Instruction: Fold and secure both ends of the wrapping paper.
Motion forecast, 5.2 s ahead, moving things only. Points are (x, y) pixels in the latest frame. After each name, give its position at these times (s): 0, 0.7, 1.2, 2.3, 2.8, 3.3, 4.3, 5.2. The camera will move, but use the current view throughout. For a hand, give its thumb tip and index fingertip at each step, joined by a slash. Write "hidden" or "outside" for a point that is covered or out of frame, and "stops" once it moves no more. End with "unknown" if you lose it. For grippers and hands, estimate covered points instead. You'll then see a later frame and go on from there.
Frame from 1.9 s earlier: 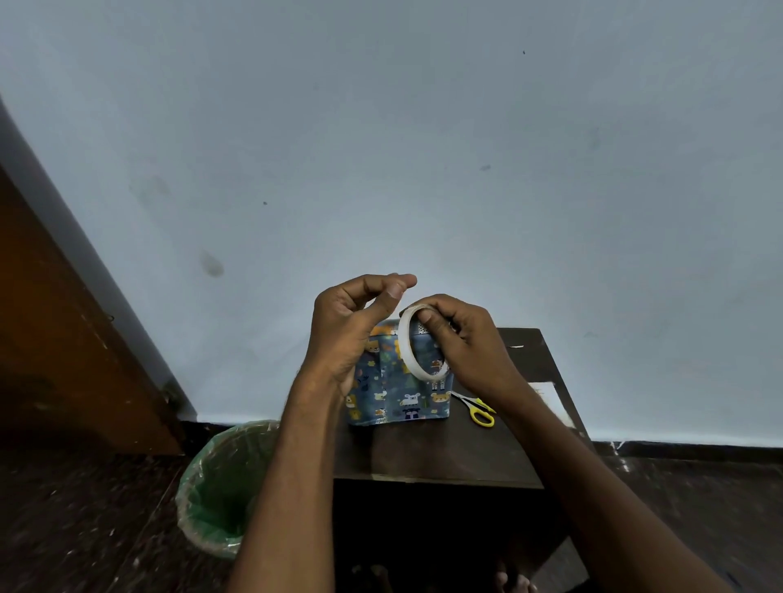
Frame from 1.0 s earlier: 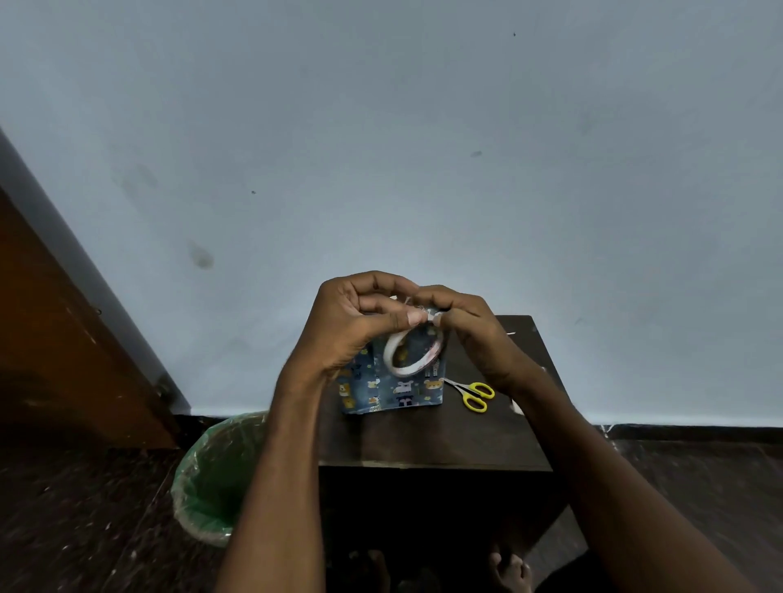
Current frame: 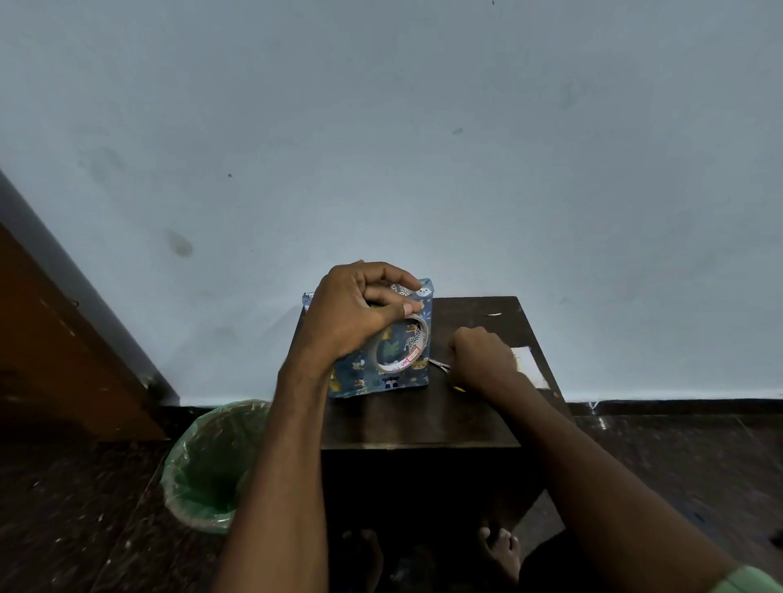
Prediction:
roll of clear tape: (400, 344) (398, 339) (398, 337) (399, 337) (399, 335) (394, 332) (310, 346) (309, 351)
yellow-handled scissors: (450, 372) (463, 294) (449, 310) (468, 300) (441, 355) hidden hidden (419, 356)
left hand: (411, 307)/(413, 290) (416, 300)/(410, 285) (409, 302)/(408, 281) (409, 301)/(406, 263) (409, 302)/(405, 268) (400, 300)/(391, 249) (314, 313)/(302, 275) (306, 313)/(308, 283)
right hand: (456, 370)/(456, 362) (476, 303)/(455, 296) (458, 325)/(441, 306) (482, 321)/(463, 299) (448, 355)/(450, 344) (430, 285)/(413, 248) (356, 308)/(327, 293) (342, 300)/(333, 296)

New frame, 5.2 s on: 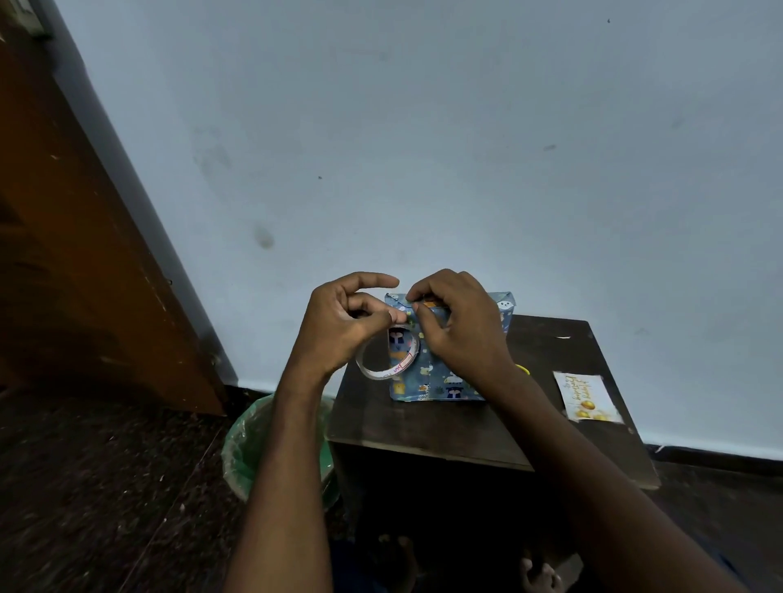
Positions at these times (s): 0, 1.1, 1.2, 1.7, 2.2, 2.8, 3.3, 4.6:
box wrapped in blue animal-print paper: (445, 357) (443, 356) (443, 356) (445, 355) (446, 353) (453, 348) (450, 338) (492, 323)
roll of clear tape: (388, 351) (373, 355) (373, 355) (372, 359) (373, 361) (374, 357) (397, 362) (425, 357)
left hand: (389, 314)/(393, 285) (372, 325)/(399, 299) (371, 325)/(400, 298) (369, 332)/(403, 289) (373, 329)/(400, 298) (383, 330)/(412, 295) (395, 328)/(401, 294) (422, 330)/(423, 307)
right hand: (422, 306)/(416, 301) (425, 310)/(410, 301) (425, 310)/(414, 298) (427, 314)/(402, 301) (420, 328)/(399, 299) (416, 335)/(414, 285) (464, 341)/(469, 325) (514, 296)/(513, 305)

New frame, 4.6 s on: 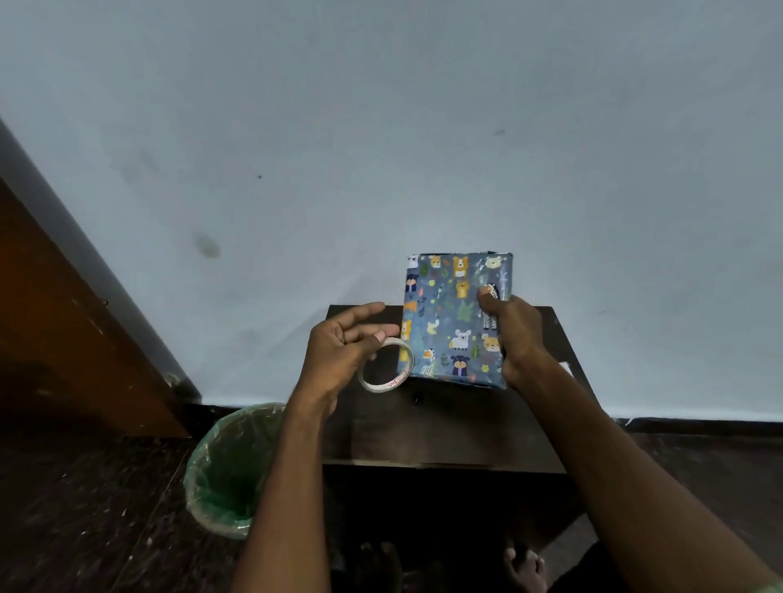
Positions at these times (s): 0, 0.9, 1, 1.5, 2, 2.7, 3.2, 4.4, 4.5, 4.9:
box wrapped in blue animal-print paper: (455, 319) (444, 373) (444, 373) (444, 373) (444, 373) (451, 366) (440, 361) (419, 332) (411, 319) (417, 346)
roll of clear tape: (385, 364) (422, 355) (422, 355) (429, 346) (474, 322) (511, 330) stops
left hand: (380, 336)/(380, 310) (424, 324)/(421, 298) (428, 324)/(421, 298) (433, 320)/(410, 292) (422, 310)/(409, 292) (434, 340)/(404, 310) (410, 345)/(397, 328) (409, 325)/(401, 314) (407, 319)/(398, 299) (402, 393)/(419, 333)
right hand: (474, 290)/(475, 299) (441, 358)/(423, 337) (431, 352)/(427, 346) (436, 339)/(431, 335) (481, 317)/(482, 318) (518, 345)/(507, 333) (467, 330)/(481, 327) (454, 308)/(441, 306) (449, 304)/(432, 299) (449, 305)/(421, 330)

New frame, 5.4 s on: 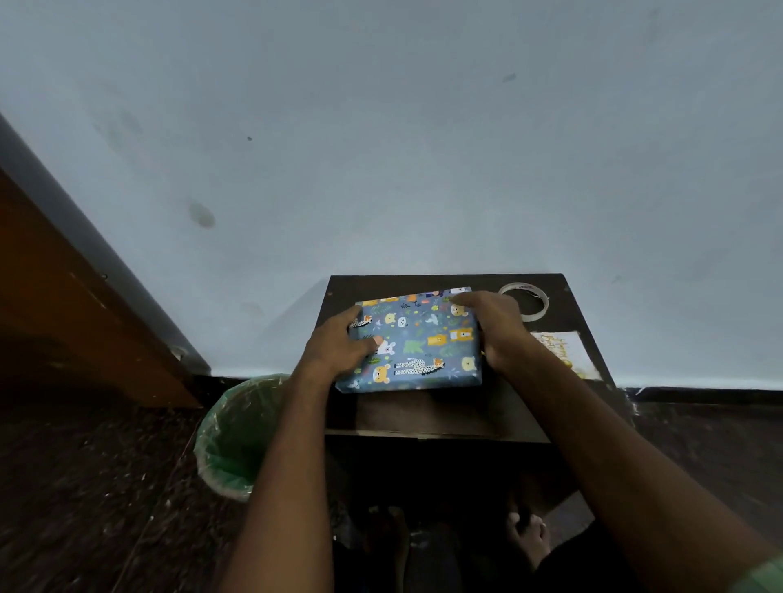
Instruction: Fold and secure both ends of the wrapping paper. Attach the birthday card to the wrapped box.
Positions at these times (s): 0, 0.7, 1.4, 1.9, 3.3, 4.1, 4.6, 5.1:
box wrapped in blue animal-print paper: (412, 341) (411, 347) (429, 347) (417, 352) stops
white and gold birthday card: (565, 353) (565, 353) (565, 353) (565, 353) (565, 358) (424, 320) (406, 334) (414, 334)
left hand: (386, 343)/(366, 308) (369, 319)/(365, 295) (413, 308)/(424, 291) (437, 305)/(450, 294) (551, 363)/(543, 324) (398, 302)/(395, 302) (392, 325)/(380, 313) (386, 321)/(392, 308)
right hand: (451, 306)/(450, 308) (459, 335)/(420, 323) (495, 339)/(451, 337) (491, 339)/(463, 326) (555, 358)/(567, 327) (443, 323)/(449, 299) (437, 330)/(433, 309) (439, 332)/(436, 310)

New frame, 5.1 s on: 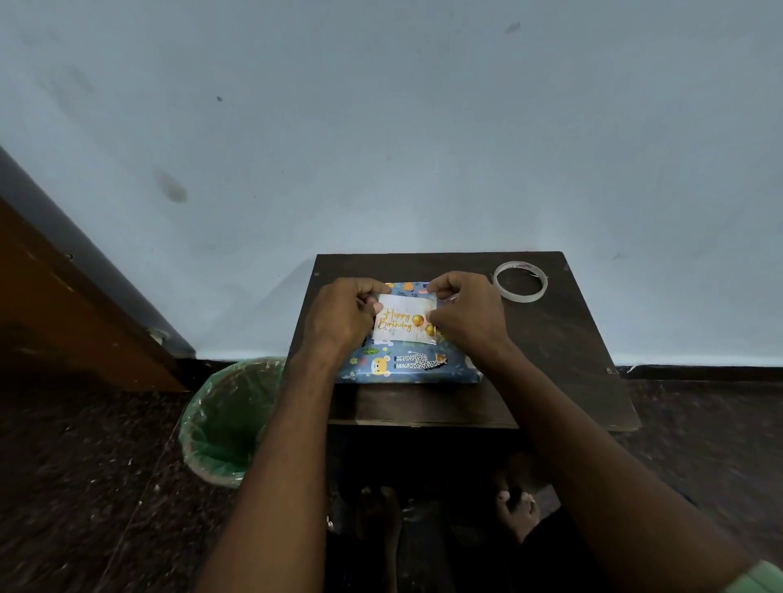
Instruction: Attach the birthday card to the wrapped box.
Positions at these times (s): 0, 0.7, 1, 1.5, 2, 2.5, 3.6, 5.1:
roll of clear tape: (520, 281) (520, 281) (520, 281) (520, 281) (517, 278) (451, 263) (437, 298) (447, 302)
yellow-handled scissors: (491, 321) (482, 321) (488, 324) (521, 344) (515, 344) stops
white and gold birthday card: (406, 319) (419, 319) (417, 322) (440, 315) (455, 305) stops
left hand: (376, 304)/(382, 290) (448, 356)/(434, 273) (467, 395)/(464, 277) (479, 380)/(471, 276) (469, 277)/(475, 269) (430, 266)/(437, 242) (405, 244)/(409, 240) (464, 269)/(459, 247)
right hand: (432, 315)/(429, 292) (490, 317)/(475, 304) (483, 328)/(475, 312) (512, 345)/(531, 337) (522, 299)/(519, 298) (470, 280)/(470, 279) (432, 274)/(422, 277) (504, 312)/(499, 308)

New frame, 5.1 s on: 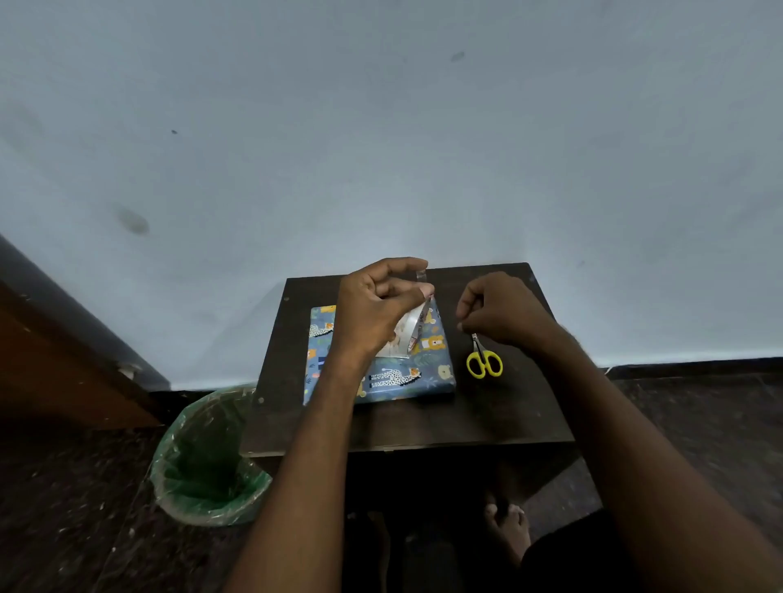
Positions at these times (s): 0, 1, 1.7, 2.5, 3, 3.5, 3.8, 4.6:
roll of clear tape: (414, 323) (446, 305) (433, 304) (435, 306) (434, 304) (432, 314) (437, 302) (461, 306)
yellow-handled scissors: (482, 357) (482, 340) (478, 273) (468, 281) (486, 283) (472, 336) stops
left hand: (427, 290)/(421, 268) (444, 279)/(440, 254) (427, 276)/(429, 251) (430, 278)/(438, 254) (428, 278)/(412, 230) (446, 281)/(431, 236) (437, 269)/(407, 231) (387, 310)/(406, 293)
right hand: (472, 328)/(466, 325) (487, 338)/(486, 321) (484, 284)/(470, 272) (478, 291)/(461, 273) (496, 297)/(481, 278) (451, 306)/(450, 260) (458, 282)/(438, 275) (463, 300)/(445, 291)

